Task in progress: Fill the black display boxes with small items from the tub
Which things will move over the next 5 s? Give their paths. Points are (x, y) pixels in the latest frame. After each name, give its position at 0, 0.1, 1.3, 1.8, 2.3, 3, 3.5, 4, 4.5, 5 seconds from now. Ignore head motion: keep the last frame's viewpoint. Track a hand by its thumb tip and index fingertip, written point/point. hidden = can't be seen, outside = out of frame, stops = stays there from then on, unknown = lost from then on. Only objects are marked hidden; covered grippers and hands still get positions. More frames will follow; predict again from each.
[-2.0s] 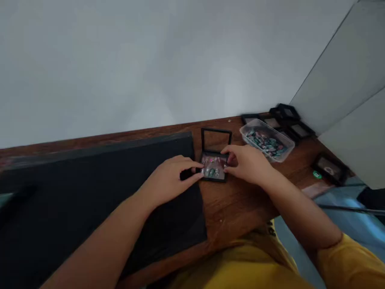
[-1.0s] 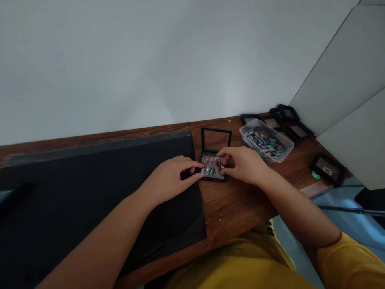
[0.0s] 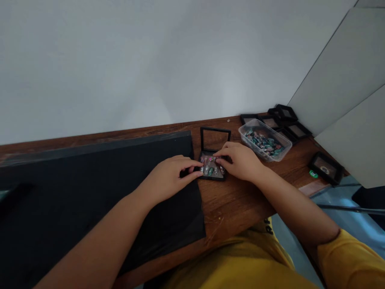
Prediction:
left hand: (204, 170)/(204, 168) (203, 170)/(204, 168) (203, 170)/(203, 166) (203, 170)/(201, 163) (205, 176)/(203, 155) (206, 176)/(205, 159) (205, 172)/(202, 157) (205, 174)/(203, 158) (203, 176)/(194, 140) (205, 178)/(192, 137)
right hand: (217, 159)/(213, 157) (218, 160)/(213, 158) (222, 157)/(217, 156) (227, 157)/(219, 160) (225, 158)/(211, 159) (222, 157)/(209, 159) (219, 158)/(206, 159) (223, 158)/(209, 160) (225, 135)/(222, 116) (225, 137)/(217, 129)

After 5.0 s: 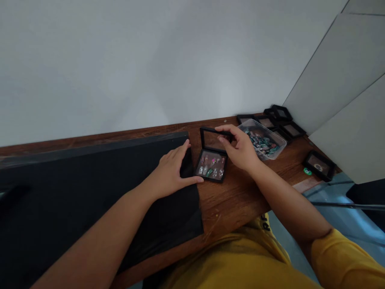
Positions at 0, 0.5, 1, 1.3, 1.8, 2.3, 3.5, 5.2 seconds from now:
black display box filled with press-on nails: (212, 161) (206, 171) (206, 168) (206, 167) (207, 169) (207, 170) (206, 171) outside
left hand: (203, 177)/(189, 137) (200, 185)/(191, 138) (197, 183)/(196, 151) (200, 181)/(197, 149) (200, 184)/(197, 150) (202, 185)/(200, 155) (202, 191)/(196, 156) outside
right hand: (221, 137)/(214, 129) (206, 165)/(200, 164) (206, 182)/(199, 166) (206, 184)/(203, 144) (212, 189)/(197, 152) (213, 190)/(198, 152) (215, 187)/(196, 151) (210, 169)/(203, 147)

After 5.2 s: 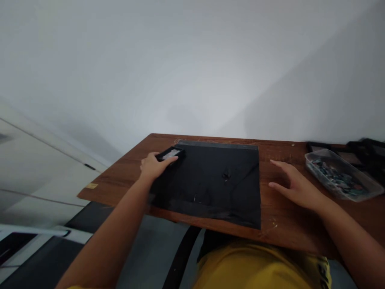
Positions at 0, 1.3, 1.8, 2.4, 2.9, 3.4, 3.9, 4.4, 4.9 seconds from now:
black display box with clear window: outside outside outside outside outside outside outside (274, 162) (247, 159)
right hand: (272, 181)/(269, 161) outside outside (315, 181)/(306, 170) (321, 171)/(315, 168) outside outside (272, 150)/(265, 154) (251, 150)/(248, 161)

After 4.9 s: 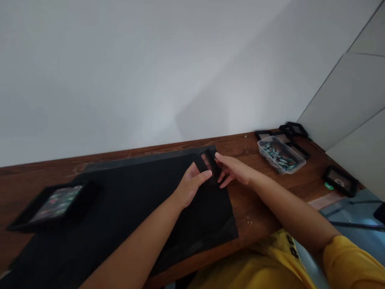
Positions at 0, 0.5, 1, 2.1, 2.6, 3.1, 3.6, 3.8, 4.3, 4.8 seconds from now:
black display box with clear window: (208, 165) (206, 170) (209, 174) (207, 170) (204, 168) (211, 164) (206, 167) (207, 167) (207, 168) (213, 160)
left hand: (213, 171)/(214, 158) (211, 175)/(207, 151) (208, 179)/(208, 152) (208, 168)/(208, 153) (208, 168)/(208, 167) (207, 163)/(203, 172) (206, 167)/(192, 177) (207, 168)/(199, 173) (207, 167)/(202, 172) (209, 167)/(202, 173)
right hand: (210, 152)/(210, 166) (208, 165)/(211, 170) unknown

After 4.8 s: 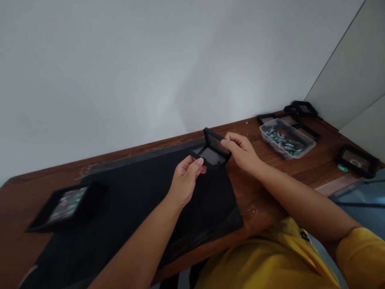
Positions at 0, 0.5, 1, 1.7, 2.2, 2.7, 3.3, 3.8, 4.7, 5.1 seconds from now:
black display box with clear window: (212, 151) (219, 149) (221, 152) (233, 150) stops
left hand: (206, 159)/(201, 166) (213, 157)/(211, 174) (224, 170)/(215, 173) (202, 153)/(202, 160) (217, 168)/(215, 161) (225, 184)/(226, 166) (223, 187)/(226, 168) (224, 184)/(227, 168) (221, 168)/(224, 165) (221, 168)/(223, 168)
right hand: (219, 139)/(231, 149) (228, 128)/(233, 142) (231, 128)/(232, 140) (234, 123)/(238, 132) (247, 118)/(246, 110) (272, 142)/(268, 135) (271, 137)/(269, 137) (264, 124)/(263, 127) (222, 172)/(225, 172) (222, 172)/(226, 170)

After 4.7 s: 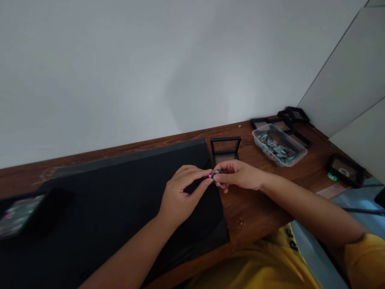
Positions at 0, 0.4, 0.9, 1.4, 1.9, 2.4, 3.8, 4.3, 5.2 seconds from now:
pink-tipped press-on nail: (211, 175) (212, 177) (210, 173) (211, 164) (217, 165) (223, 164) (221, 168) (221, 166) (218, 164)
dark glittery press-on nail: (217, 172) (218, 171) (226, 158) (227, 159) hidden hidden hidden hidden (229, 161)
left hand: (209, 176)/(213, 172) (209, 176)/(212, 176) (207, 173)/(206, 173) (212, 164)/(209, 162) (214, 164)/(214, 163) (219, 163)/(214, 169) (219, 167)/(219, 167) (217, 165)/(219, 167) (209, 158)/(211, 159)
right hand: (209, 182)/(214, 180) (209, 183)/(214, 178) (221, 161)/(222, 162) (229, 161)/(223, 161) (230, 160)/(225, 158) (228, 163)/(226, 161) (222, 170)/(223, 169) (220, 169)/(222, 169) (232, 162)/(233, 162)

